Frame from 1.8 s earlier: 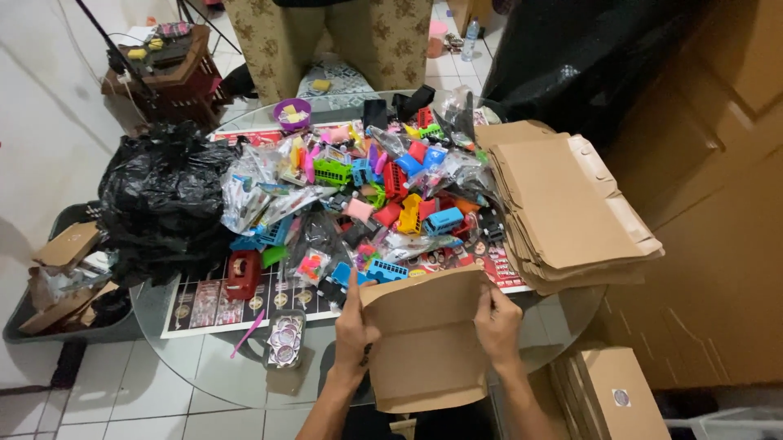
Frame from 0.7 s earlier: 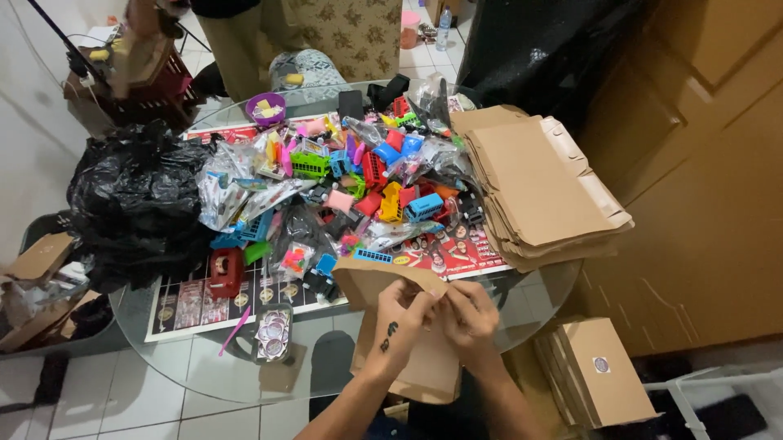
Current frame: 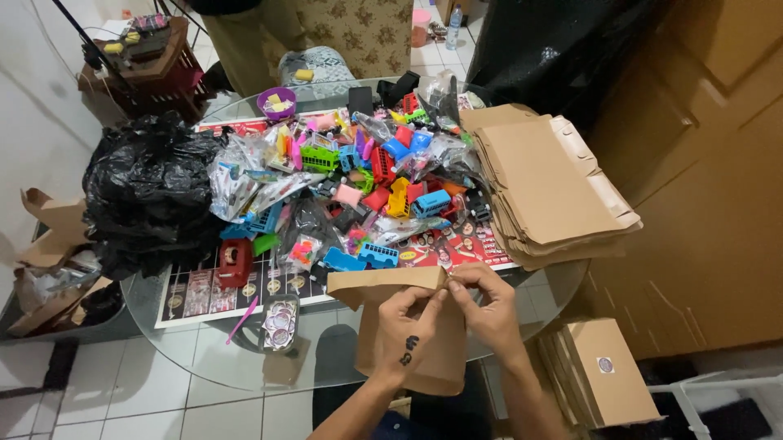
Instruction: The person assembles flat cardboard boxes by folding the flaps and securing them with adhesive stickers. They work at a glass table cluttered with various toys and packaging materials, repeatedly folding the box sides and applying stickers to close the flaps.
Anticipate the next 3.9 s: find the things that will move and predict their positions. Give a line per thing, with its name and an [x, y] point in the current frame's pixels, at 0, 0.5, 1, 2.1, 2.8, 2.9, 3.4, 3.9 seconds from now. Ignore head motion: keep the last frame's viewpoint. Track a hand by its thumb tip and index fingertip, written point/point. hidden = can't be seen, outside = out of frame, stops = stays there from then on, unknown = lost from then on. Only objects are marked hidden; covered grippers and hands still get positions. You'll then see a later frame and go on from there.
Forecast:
brown cardboard clamshell box: [404, 328] [401, 319] [399, 317] [405, 313] [408, 310] stops
left hand: [444, 294]/[445, 297] [451, 296]/[442, 294] [448, 292]/[441, 279] [449, 284]/[451, 272] [450, 271]/[453, 282] [449, 269]/[452, 281] [451, 267]/[456, 281] [458, 282]/[456, 287]
right hand: [452, 284]/[450, 282] [455, 286]/[449, 281] [455, 281]/[450, 278] [455, 279]/[452, 277] [458, 272]/[454, 268] [459, 273]/[454, 268] [458, 275]/[460, 266] [470, 281]/[470, 278]

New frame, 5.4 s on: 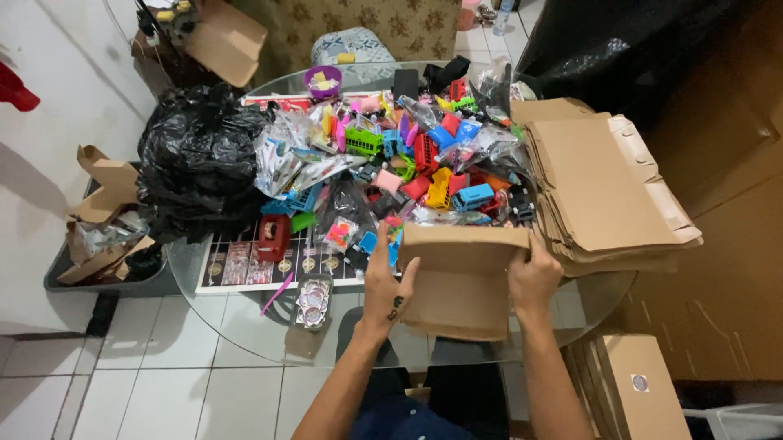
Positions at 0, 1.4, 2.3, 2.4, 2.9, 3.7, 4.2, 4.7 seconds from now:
brown cardboard clamshell box: [460, 279] [470, 302] [463, 282] [463, 277] [456, 277] stops
left hand: [416, 261]/[384, 221] [406, 301]/[381, 272] [427, 260]/[403, 227] [426, 266]/[393, 228] [409, 290]/[407, 284] [404, 288]/[385, 260] [404, 290]/[375, 258] [408, 292]/[384, 259]
right hand: [520, 245]/[520, 232] [509, 287]/[513, 298] [507, 276]/[507, 281] [506, 270]/[508, 272] [538, 270]/[521, 271] [532, 264]/[511, 272] stops

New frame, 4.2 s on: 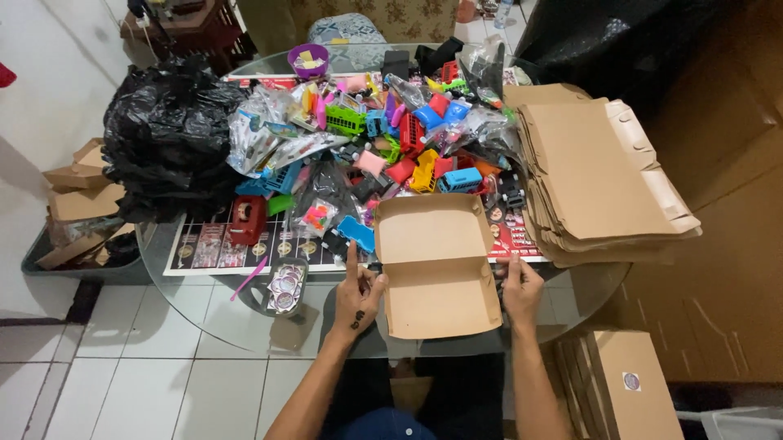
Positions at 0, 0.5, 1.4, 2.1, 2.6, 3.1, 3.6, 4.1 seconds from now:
left hand: [381, 276]/[350, 242] [384, 278]/[359, 242] [389, 190]/[349, 136] [355, 260]/[337, 233] [357, 273]/[348, 253] [349, 259]/[314, 226] [349, 253]/[341, 223] [348, 274]/[336, 295]
right hand: [516, 255]/[497, 261] [513, 254]/[496, 260] [439, 207]/[462, 156] [502, 244]/[504, 220] [522, 266]/[521, 251] [518, 260]/[532, 232] [521, 263]/[535, 238] [524, 253]/[508, 256]

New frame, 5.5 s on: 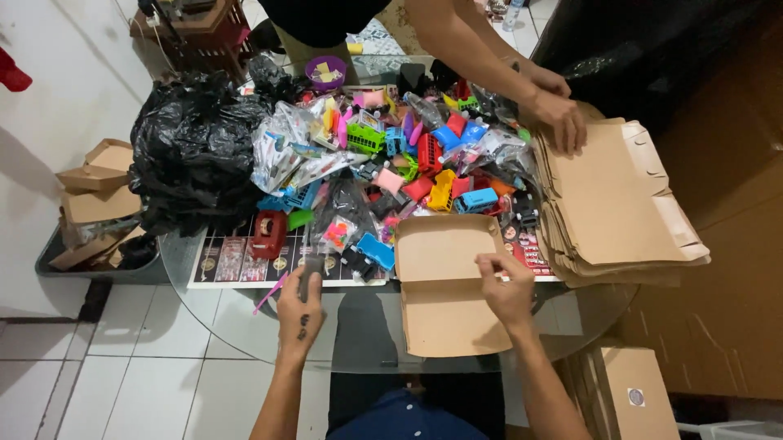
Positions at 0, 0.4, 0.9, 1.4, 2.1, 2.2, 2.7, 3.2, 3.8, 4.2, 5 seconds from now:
small container of round stickers: [311, 276] [325, 268] [304, 291] [290, 301] stops
blue toy bus shell: [376, 251] [376, 251] [376, 251] [376, 251] [375, 238] [369, 236] [363, 251] [340, 257] [369, 304] stops
black toy wheel chassis: hidden hidden hidden hidden hidden hidden [370, 171] [370, 171] [370, 171] [369, 167] [415, 197]
left hand: [319, 275]/[315, 268] [342, 273]/[331, 262] [316, 304]/[300, 275] [347, 272]/[342, 248] [365, 256]/[359, 250] [366, 256]/[359, 252] [366, 266]/[343, 243] [334, 249]/[341, 244] [380, 293]/[378, 303] stops
right hand: [477, 258]/[473, 263] [426, 275]/[422, 281] [436, 276]/[432, 278] [437, 283]/[434, 279] [484, 227]/[480, 219] [491, 209]/[483, 196] [491, 213]/[485, 191] [485, 205]/[495, 186] [374, 168]/[383, 180] [362, 173]/[385, 174] [393, 198]/[406, 194]

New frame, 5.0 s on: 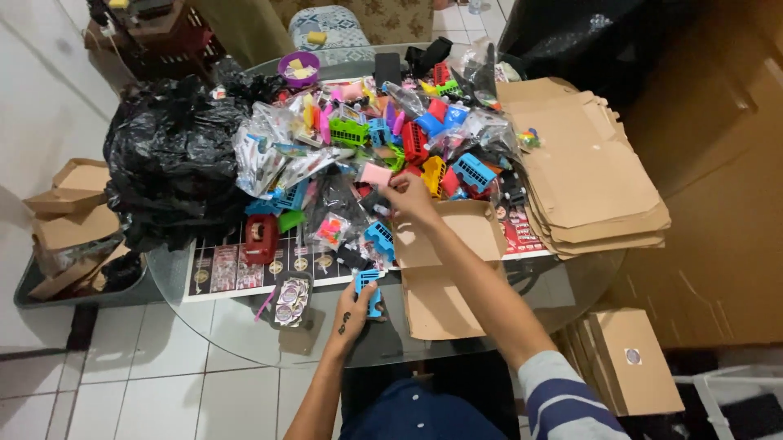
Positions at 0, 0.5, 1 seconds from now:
blue toy bus shell: [368, 293] [366, 293] [396, 257]
black toy wheel chassis: [404, 185] [392, 184] [430, 245]
left hand: [377, 279]/[379, 295] [372, 280]/[375, 292] [398, 244]/[411, 240]
right hand: [381, 187]/[393, 183] [374, 191]/[379, 180] [420, 225]/[418, 209]

